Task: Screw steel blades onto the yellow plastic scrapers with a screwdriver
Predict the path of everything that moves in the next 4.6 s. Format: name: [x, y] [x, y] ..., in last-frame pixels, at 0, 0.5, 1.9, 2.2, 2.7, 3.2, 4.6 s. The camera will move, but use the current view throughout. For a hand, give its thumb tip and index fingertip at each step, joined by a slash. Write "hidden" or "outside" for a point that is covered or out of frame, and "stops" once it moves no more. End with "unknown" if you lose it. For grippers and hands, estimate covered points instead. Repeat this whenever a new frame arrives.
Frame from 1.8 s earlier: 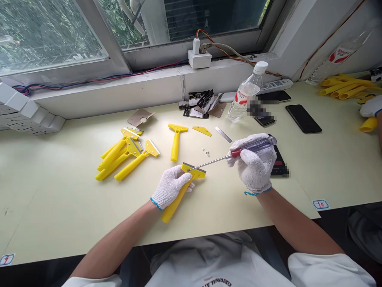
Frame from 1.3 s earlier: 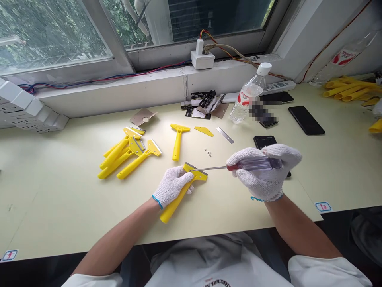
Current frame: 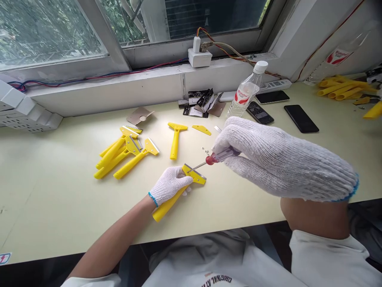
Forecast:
right hand: [218, 155]/[217, 156] [217, 161]/[219, 165] [212, 143]/[218, 142] [222, 167]/[225, 182] [226, 163]/[226, 179] [223, 153]/[217, 160] [223, 159]/[216, 165]

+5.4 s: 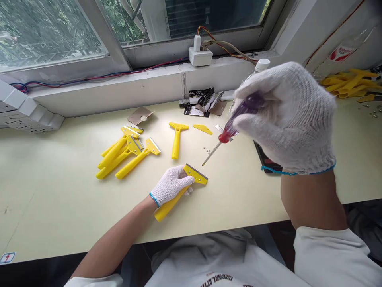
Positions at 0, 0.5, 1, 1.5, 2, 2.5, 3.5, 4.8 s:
red and purple screwdriver: [225, 137] [233, 140] [237, 142] stops
steel blade: [198, 171] [198, 171] [200, 175] [195, 171] [195, 169] [195, 167] [187, 162] [184, 161]
yellow clamp plate: [196, 175] [196, 175] [197, 179] [193, 175] [194, 174] [194, 172] [190, 169] [184, 166]
left hand: [194, 180]/[198, 177] [195, 179]/[199, 177] [197, 182]/[197, 184] [193, 179]/[193, 175] [189, 172]/[189, 175] [189, 170]/[190, 172] [192, 171]/[190, 170] [189, 170]/[191, 170]

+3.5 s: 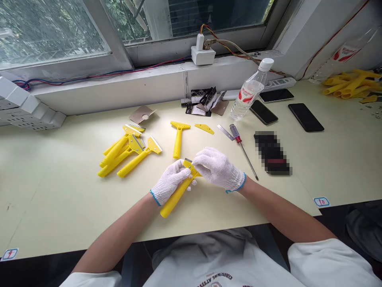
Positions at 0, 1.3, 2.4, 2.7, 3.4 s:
red and purple screwdriver: [240, 143] [240, 143] [239, 135] [233, 139] [230, 146]
yellow clamp plate: [192, 168] [185, 165] stops
right hand: [197, 164]/[194, 168] [218, 148]/[215, 148] [244, 130]/[249, 122] [236, 136]/[241, 126] [231, 145]/[244, 126]

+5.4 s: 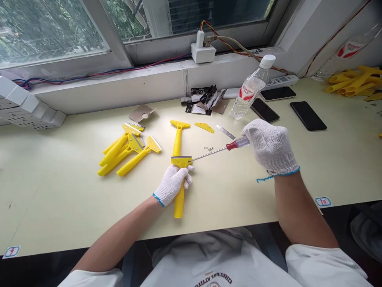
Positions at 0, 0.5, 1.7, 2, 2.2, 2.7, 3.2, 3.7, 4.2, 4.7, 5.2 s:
red and purple screwdriver: hidden [229, 148] [232, 149] [231, 148] [230, 146] [231, 148] [230, 150] [229, 149] [230, 147] [227, 148] [243, 148]
steel blade: [181, 157] [180, 158] [182, 157] [181, 156] [180, 157] [181, 157] [179, 156] [179, 157] [180, 158] [182, 158] [199, 160]

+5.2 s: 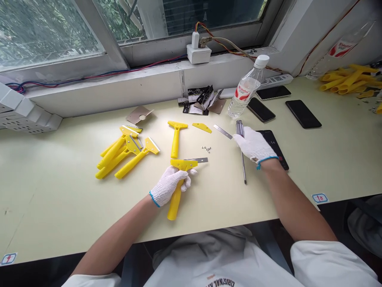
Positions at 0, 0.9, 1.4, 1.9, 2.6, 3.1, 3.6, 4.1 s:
red and purple screwdriver: [242, 147] [244, 134] stops
steel blade: [198, 160] [207, 161] [224, 130] stops
right hand: [235, 135]/[239, 137] [208, 166]/[215, 168] [230, 133]/[226, 130] [209, 141]/[204, 145] [198, 158]/[190, 158] [211, 147]/[199, 140] [208, 151]/[195, 143] [199, 165]/[194, 167]

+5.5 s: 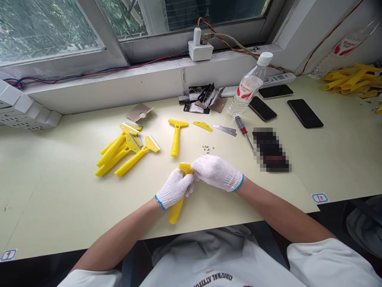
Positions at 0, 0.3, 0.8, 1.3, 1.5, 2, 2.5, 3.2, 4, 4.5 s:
yellow plastic scraper: [179, 199] [178, 198] [178, 193] [177, 194] [177, 196] [177, 198] [175, 173] [177, 165] [188, 148] [181, 147]
yellow clamp plate: [186, 167] [185, 167] [187, 165] [189, 169] [191, 173] [195, 177] [213, 127] [204, 132] stops
left hand: [193, 178]/[195, 184] [194, 176]/[192, 185] [192, 174]/[194, 179] [192, 179]/[196, 179] [193, 184]/[200, 179] [196, 187]/[205, 181] [178, 174]/[181, 147] [181, 161]/[170, 144] [170, 157]/[170, 150] [145, 155]/[145, 144]
right hand: [195, 169]/[197, 172] [195, 169]/[198, 175] [216, 150]/[214, 150] [202, 167]/[206, 176] [204, 175]/[207, 182] [205, 179]/[212, 186] [213, 136]/[216, 141] [185, 199]/[175, 187] [189, 169]/[185, 160] [187, 168]/[185, 168]

